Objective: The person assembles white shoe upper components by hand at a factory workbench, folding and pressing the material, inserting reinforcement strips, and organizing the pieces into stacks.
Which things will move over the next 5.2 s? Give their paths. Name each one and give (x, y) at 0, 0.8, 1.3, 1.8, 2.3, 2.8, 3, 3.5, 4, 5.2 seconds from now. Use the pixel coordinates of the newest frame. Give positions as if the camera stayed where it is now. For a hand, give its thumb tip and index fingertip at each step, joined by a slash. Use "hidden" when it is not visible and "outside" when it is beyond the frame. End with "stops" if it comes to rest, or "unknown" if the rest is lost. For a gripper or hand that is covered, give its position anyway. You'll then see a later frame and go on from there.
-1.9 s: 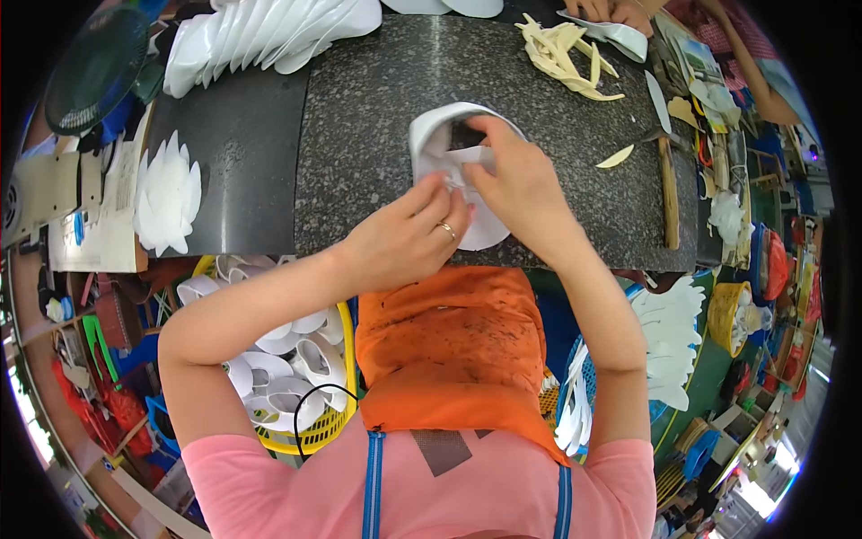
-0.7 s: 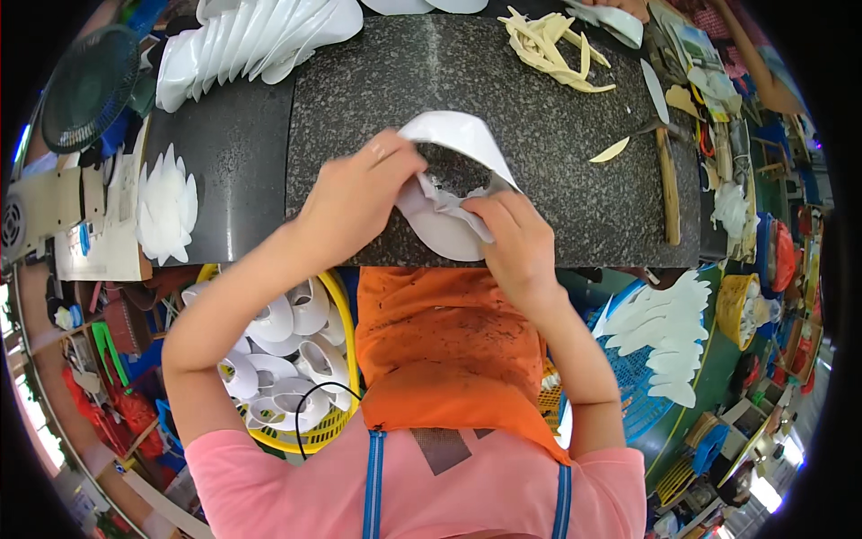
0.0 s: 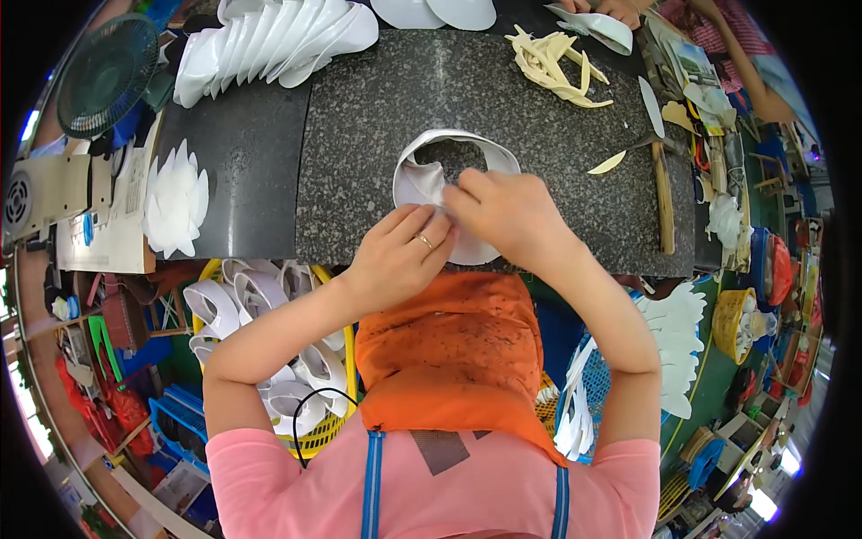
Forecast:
white shoe upper with sparkly bow: (442, 189) (464, 186) (463, 190) (462, 184) (474, 152) (427, 183) (420, 194) (419, 202) (423, 192) (388, 188)
left hand: (433, 256)/(453, 231) (426, 242)/(450, 216) (435, 255)/(451, 239) (417, 248)/(432, 230) (437, 222)/(453, 205) (387, 227)/(397, 205) (374, 237)/(380, 221) (376, 238)/(390, 219) (371, 235)/(390, 210) (357, 237)/(358, 222)
right hand: (469, 201)/(459, 190) (495, 232)/(478, 213) (478, 238)/(474, 205) (466, 242)/(460, 219) (448, 241)/(444, 220) (427, 228)/(425, 215) (425, 231)/(421, 213) (419, 235)/(417, 219) (427, 241)/(422, 226) (401, 234)/(397, 227)

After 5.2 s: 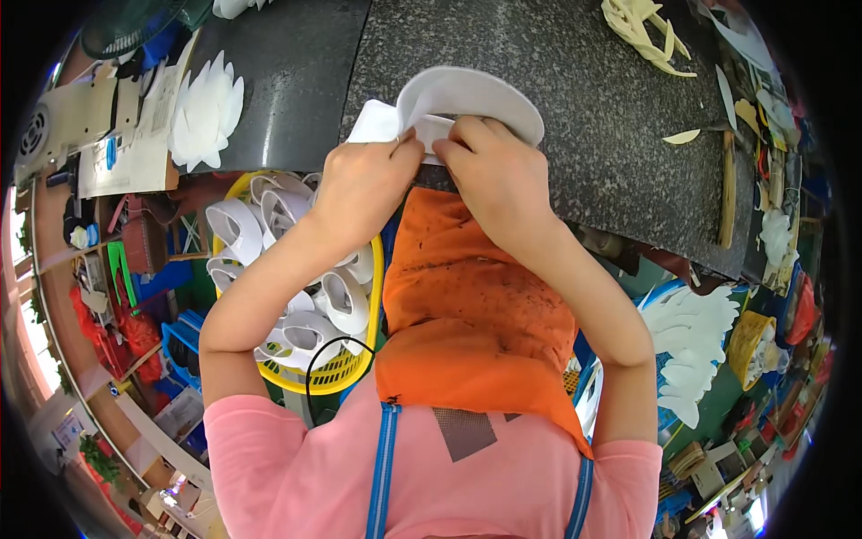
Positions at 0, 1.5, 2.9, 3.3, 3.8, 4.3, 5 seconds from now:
white shoe upper with sparkly bow: (450, 110) (423, 119) (482, 70) (463, 29) (514, 37) (494, 9) (527, 67)
left hand: (408, 160)/(411, 143) (379, 201)/(372, 196) (423, 84)/(439, 62) (474, 97)/(474, 48) (510, 104)/(514, 66) (467, 133)/(476, 94) (554, 160)/(524, 167)
right hand: (459, 162)/(455, 153) (412, 181)/(412, 174) (533, 206)/(534, 188) (525, 80)/(522, 70) (545, 83)/(538, 73) (543, 75)/(532, 58) (560, 79)/(547, 71)

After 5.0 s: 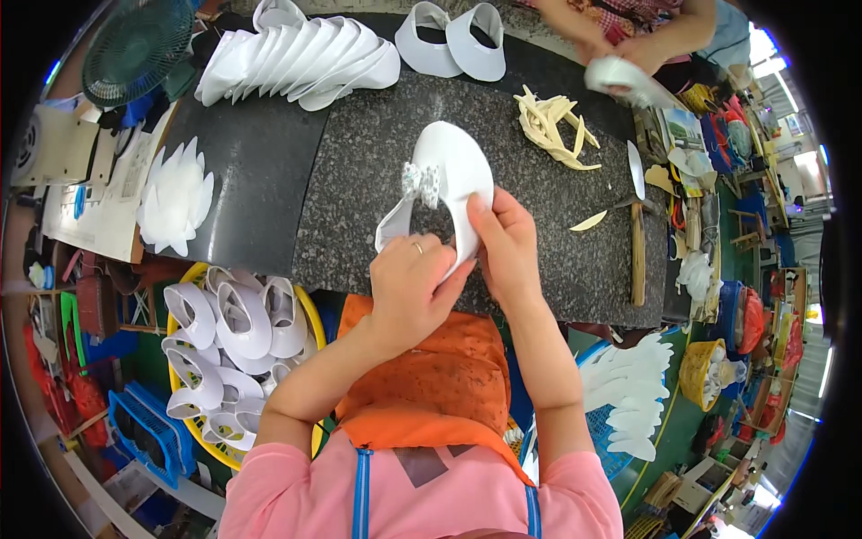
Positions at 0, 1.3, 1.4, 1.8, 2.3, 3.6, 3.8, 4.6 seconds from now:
white shoe upper with sparkly bow: (444, 189) (460, 281) (467, 229) (472, 241) (466, 272) (488, 191) (469, 216) (423, 207)
left hand: (466, 265)/(441, 274) (442, 222)/(462, 222) (424, 231)/(449, 224) (441, 258)/(446, 251) (454, 281)/(440, 283) (453, 284)/(421, 232) (384, 240)/(412, 212) (415, 244)/(433, 225)
right hand: (471, 197)/(461, 188) (512, 210)/(493, 224) (535, 194)/(506, 203) (518, 199)/(512, 191) (430, 204)/(463, 226) (518, 207)/(503, 195) (516, 216)/(499, 207) (443, 285)/(464, 285)

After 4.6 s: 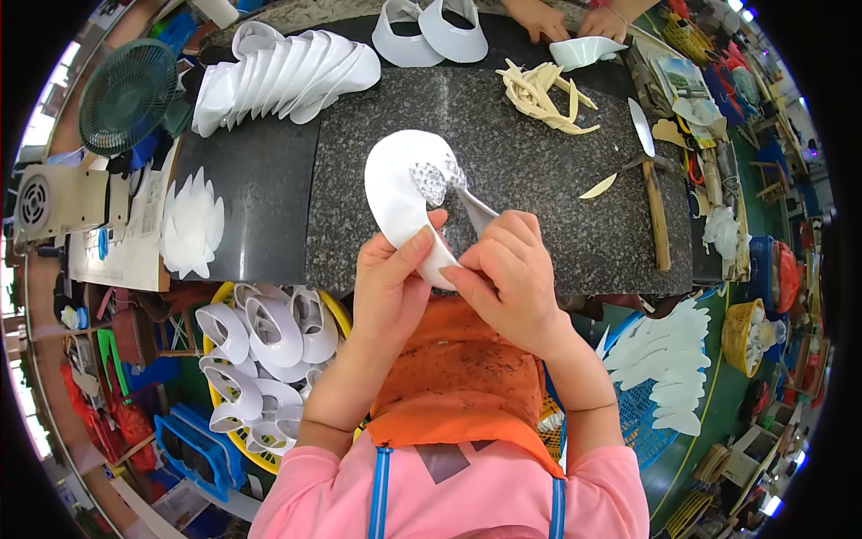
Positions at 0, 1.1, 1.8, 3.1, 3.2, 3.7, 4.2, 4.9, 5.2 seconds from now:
white shoe upper with sparkly bow: (418, 197) (435, 186) (502, 225) (450, 197) (444, 204) (449, 213) (470, 198) (458, 201) (451, 202)
left hand: (416, 235)/(432, 213) (377, 221)/(389, 216) (483, 278)/(471, 273) (464, 275)/(456, 261) (467, 275)/(461, 255) (463, 259)/(460, 239) (482, 271)/(476, 255) (480, 279)/(467, 280) (478, 288)/(465, 282)
right hand: (449, 272)/(470, 269) (570, 269)/(541, 269) (525, 226)/(509, 211) (466, 231)/(459, 215) (458, 243)/(451, 228) (471, 219)/(475, 238) (511, 187)/(501, 227) (495, 210)/(478, 200) (484, 197)/(470, 201)

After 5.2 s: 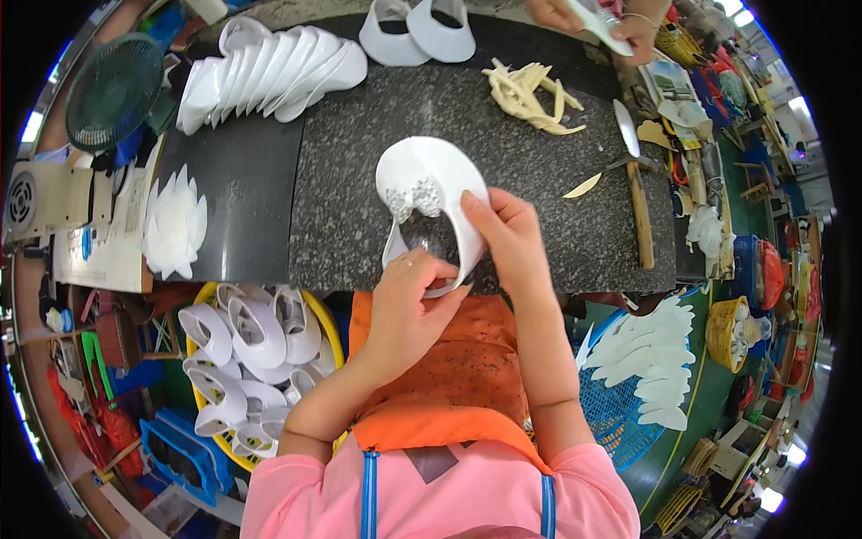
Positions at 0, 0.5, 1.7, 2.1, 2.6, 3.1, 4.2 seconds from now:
white shoe upper with sparkly bow: (434, 202) (403, 176) (431, 222) (419, 221) (388, 193) (431, 220) (465, 206)
left hand: (461, 287)/(447, 281) (436, 265)/(443, 222) (470, 286)/(453, 234) (427, 305)/(428, 267) (352, 235)/(363, 207) (391, 207)/(394, 187) (467, 272)/(451, 274)
right hand: (466, 197)/(453, 202) (433, 236)/(433, 223) (484, 266)/(469, 239) (473, 245)/(463, 213) (460, 237)/(442, 233) (462, 217)/(456, 218) (492, 172)/(465, 196)

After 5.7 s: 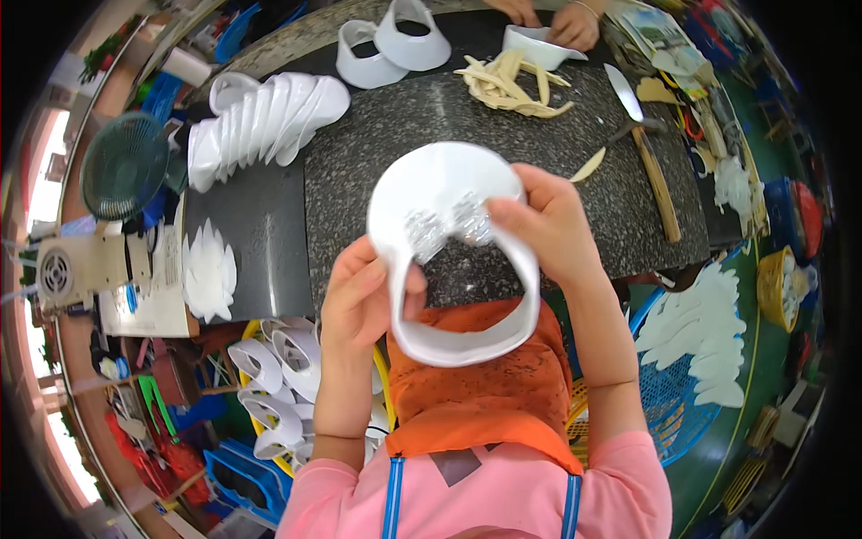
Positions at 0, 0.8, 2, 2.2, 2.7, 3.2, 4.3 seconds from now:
white shoe upper with sparkly bow: (450, 234) (448, 155) (460, 157) (460, 157) (479, 133) (469, 159) (439, 168)
left hand: (370, 271)/(405, 239) (392, 150)/(422, 151) (463, 210)/(463, 175) (453, 214)/(455, 187) (496, 221)/(476, 202) (471, 215)/(465, 215) (383, 202)/(411, 192)
right hand: (485, 207)/(477, 198) (490, 139)/(475, 136) (514, 121)/(486, 130) (527, 115)/(488, 134) (534, 127)/(506, 138) (475, 178)/(462, 172) (487, 155)/(482, 166)

